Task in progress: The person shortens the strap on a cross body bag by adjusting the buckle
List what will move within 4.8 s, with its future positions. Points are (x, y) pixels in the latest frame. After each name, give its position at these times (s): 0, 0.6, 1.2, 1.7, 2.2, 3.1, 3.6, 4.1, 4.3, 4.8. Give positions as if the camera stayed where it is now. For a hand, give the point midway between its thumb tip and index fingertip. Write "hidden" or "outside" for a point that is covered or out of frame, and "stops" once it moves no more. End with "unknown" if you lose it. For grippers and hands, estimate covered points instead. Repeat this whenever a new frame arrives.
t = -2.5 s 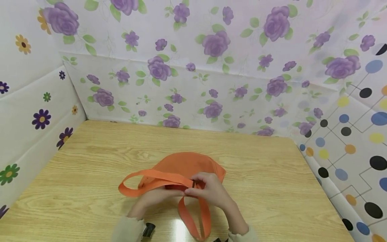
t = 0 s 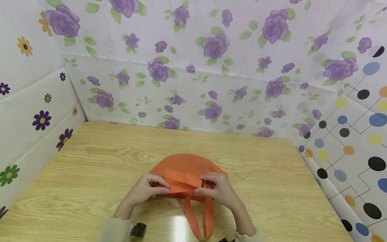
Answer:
left hand: (168, 188) (166, 186) (162, 187) (158, 186) (152, 186) (145, 190) (149, 191) (159, 189) (165, 190) (176, 191)
right hand: (193, 186) (197, 186) (199, 185) stops

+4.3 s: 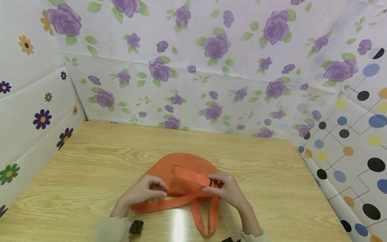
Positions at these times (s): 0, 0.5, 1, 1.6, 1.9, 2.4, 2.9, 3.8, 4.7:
left hand: (165, 190) (177, 191) (185, 192) (193, 189) (197, 189) (196, 190) (192, 190) (187, 188) (182, 188)

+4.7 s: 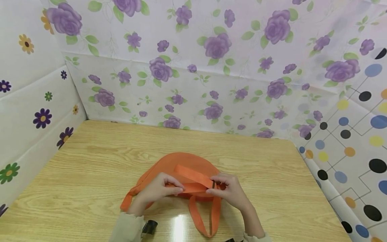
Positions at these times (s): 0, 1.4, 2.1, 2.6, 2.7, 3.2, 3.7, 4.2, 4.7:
left hand: (182, 188) (163, 185) (152, 185) (145, 186) (143, 186) (143, 189) (148, 188) (161, 185) (175, 182)

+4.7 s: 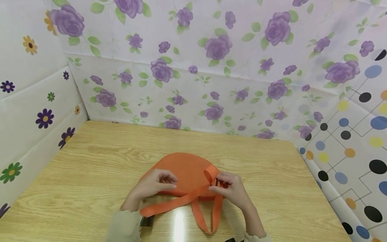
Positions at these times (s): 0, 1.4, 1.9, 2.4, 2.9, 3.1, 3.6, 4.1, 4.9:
orange crossbody bag with strap: (181, 177) (183, 177) (184, 177) (185, 176) (185, 177) (185, 177) (186, 177) (188, 177) (191, 177)
left hand: (176, 182) (211, 185) (213, 186) (210, 188) (206, 185) (206, 185) (205, 185) (202, 185) (198, 184)
right hand: (209, 185) (212, 183) (213, 183) (214, 184) (216, 185) (216, 186) (217, 186) (220, 186) (223, 186)

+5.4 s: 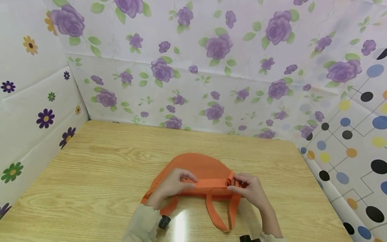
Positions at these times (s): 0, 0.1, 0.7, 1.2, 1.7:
left hand: (195, 181) (195, 181) (189, 181) (182, 181) (170, 181)
right hand: (226, 181) (226, 181) (228, 182) (230, 184) (234, 184)

